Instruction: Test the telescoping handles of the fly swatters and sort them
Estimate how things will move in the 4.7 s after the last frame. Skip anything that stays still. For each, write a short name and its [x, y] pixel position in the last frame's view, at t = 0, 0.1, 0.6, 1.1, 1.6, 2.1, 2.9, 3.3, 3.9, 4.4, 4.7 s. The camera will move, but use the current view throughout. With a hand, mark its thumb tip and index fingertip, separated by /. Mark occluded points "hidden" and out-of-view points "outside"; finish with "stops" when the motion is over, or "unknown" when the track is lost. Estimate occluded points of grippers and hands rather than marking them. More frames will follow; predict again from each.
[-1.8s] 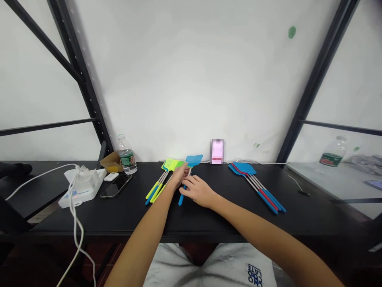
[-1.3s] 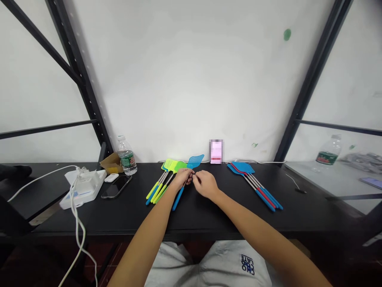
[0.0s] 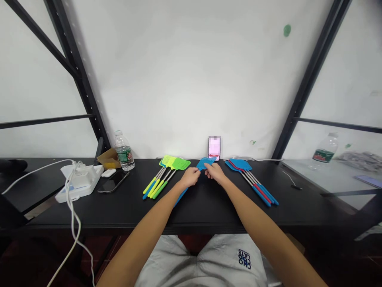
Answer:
blue fly swatter head: [205, 163] [206, 163] [207, 164] [212, 165] [210, 175] stops
blue fly swatter handle: [181, 195] [182, 194] [182, 193] [182, 193] [182, 194] [183, 194] [189, 186] stops
left hand: [201, 172]/[199, 176] [202, 172]/[199, 176] [205, 171]/[198, 178] [204, 171]/[199, 179] [204, 174]/[199, 180] [204, 179]/[199, 180] stops
right hand: [205, 163]/[205, 171] [207, 162]/[207, 170] [216, 161]/[216, 163] [222, 159]/[220, 162] [220, 165]/[221, 164] [199, 169]/[201, 175] [213, 159]/[216, 168] [219, 157]/[221, 166] [217, 156]/[220, 164] [213, 161]/[214, 168] [219, 158]/[219, 163]

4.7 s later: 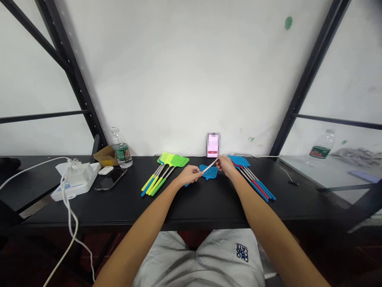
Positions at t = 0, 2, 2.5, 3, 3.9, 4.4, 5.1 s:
blue fly swatter handle: [188, 183] [187, 180] [190, 177] [195, 171] stops
silver telescoping rod: [209, 166] [217, 176] [216, 177] [216, 178] [217, 161] [211, 162] [209, 162]
left hand: [205, 173]/[199, 177] [197, 168]/[194, 174] [197, 170]/[195, 173] [199, 169]/[194, 174] [203, 167]/[199, 173] [203, 169]/[200, 174] [202, 170]/[199, 175]

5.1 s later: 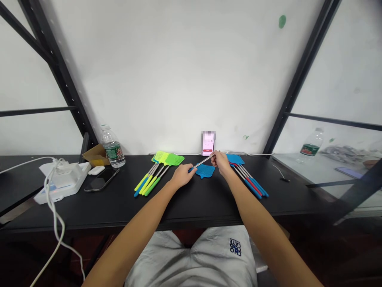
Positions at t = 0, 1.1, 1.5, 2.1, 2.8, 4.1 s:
blue fly swatter head: [205, 171] [204, 170] [209, 173] [212, 172] [218, 164] [217, 166]
silver telescoping rod: [204, 160] [195, 159] [195, 160] [197, 161] [200, 165] [202, 170]
left hand: [197, 169]/[193, 173] [189, 166]/[190, 168] [190, 166]/[190, 169] [192, 167]/[189, 171] [194, 169]/[191, 174] [196, 172]/[191, 177]
right hand: [214, 150]/[212, 155] [198, 174]/[207, 163] [200, 173]/[212, 166] [208, 162]/[217, 163] [222, 152]/[225, 156] [221, 151]/[219, 155]

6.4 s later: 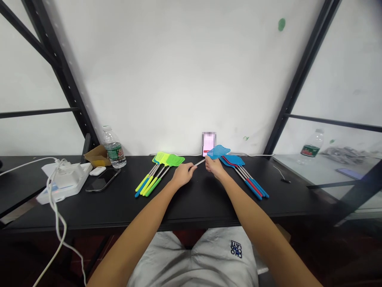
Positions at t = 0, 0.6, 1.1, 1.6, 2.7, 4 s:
blue fly swatter head: [218, 151] [239, 153] [223, 152] [221, 153] [221, 155] [237, 151]
blue fly swatter handle: [190, 169] [183, 166] [192, 171] [192, 171] [192, 170] [188, 171]
silver telescoping rod: [200, 162] [192, 160] [202, 164] [202, 164] [202, 164] [207, 162]
left hand: [196, 167]/[194, 172] [188, 164]/[186, 169] [197, 169]/[196, 173] [197, 169]/[195, 174] [197, 169]/[195, 173] [193, 170]/[192, 172]
right hand: [203, 157]/[210, 162] [225, 152]/[227, 159] [212, 153]/[209, 160] [208, 154]/[208, 162] [205, 160]/[212, 164] [225, 152]/[226, 159]

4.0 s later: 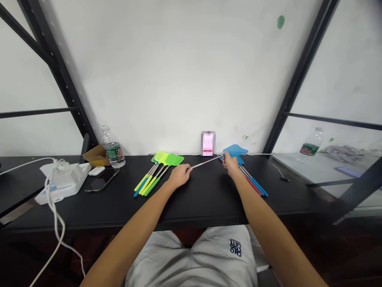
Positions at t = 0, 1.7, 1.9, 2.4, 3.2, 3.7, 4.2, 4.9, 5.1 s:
blue fly swatter head: [236, 150] [221, 152] [221, 153] [220, 151] [221, 150] [220, 148] [212, 140] [228, 136] [229, 137]
blue fly swatter handle: [187, 171] [191, 171] [191, 170] [192, 171] [192, 171] [192, 170] [199, 175] [205, 168] [204, 168]
silver telescoping rod: [207, 161] [201, 164] [200, 164] [202, 164] [202, 163] [202, 162] [205, 156] [215, 153] [215, 154]
left hand: [192, 169]/[191, 172] [194, 170]/[195, 175] [194, 170]/[195, 175] [196, 169]/[195, 174] [198, 169]/[196, 173] [198, 169]/[197, 169] [200, 165]/[199, 167] [203, 174]/[201, 177] [203, 175]/[200, 177]
right hand: [224, 151]/[225, 158] [207, 156]/[209, 166] [207, 156]/[208, 167] [200, 159]/[201, 169] [201, 159]/[204, 167] [200, 159]/[202, 166] [200, 159]/[203, 166] [213, 151]/[210, 159] [212, 151]/[209, 160]

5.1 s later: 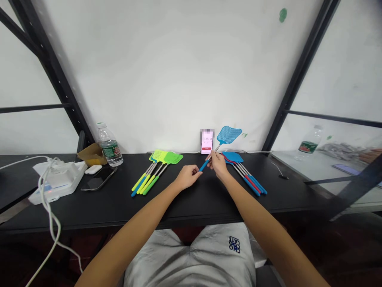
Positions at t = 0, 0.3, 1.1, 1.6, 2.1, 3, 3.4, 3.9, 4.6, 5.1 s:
blue fly swatter head: [229, 135] [229, 136] [234, 136] [232, 134] [233, 154] stops
blue fly swatter handle: [204, 166] [203, 166] [206, 166] [207, 165] [229, 170] [260, 177] [261, 180] stops
silver telescoping rod: [214, 151] [214, 153] [219, 152] [219, 149] [244, 161] [245, 164] stops
green fly swatter: [173, 158] [173, 158] [173, 158] [173, 158] [173, 158] [173, 158] [173, 158] [171, 158] [180, 160] [189, 160]
left hand: [202, 173]/[199, 175] [200, 173]/[197, 174] [202, 171]/[201, 177] [203, 171]/[199, 176] [201, 173]/[198, 177] [201, 174]/[198, 178] [201, 174]/[198, 178] [186, 165]/[185, 166] [173, 169]/[172, 168] [182, 168]/[180, 169]
right hand: [212, 149]/[209, 158] [211, 150]/[208, 159] [216, 148]/[212, 157] [214, 148]/[211, 156] [245, 162]/[252, 171] [251, 168]/[250, 170] [250, 168]/[251, 171] [234, 160]/[235, 162] [200, 164]/[200, 168] [197, 164]/[198, 171]

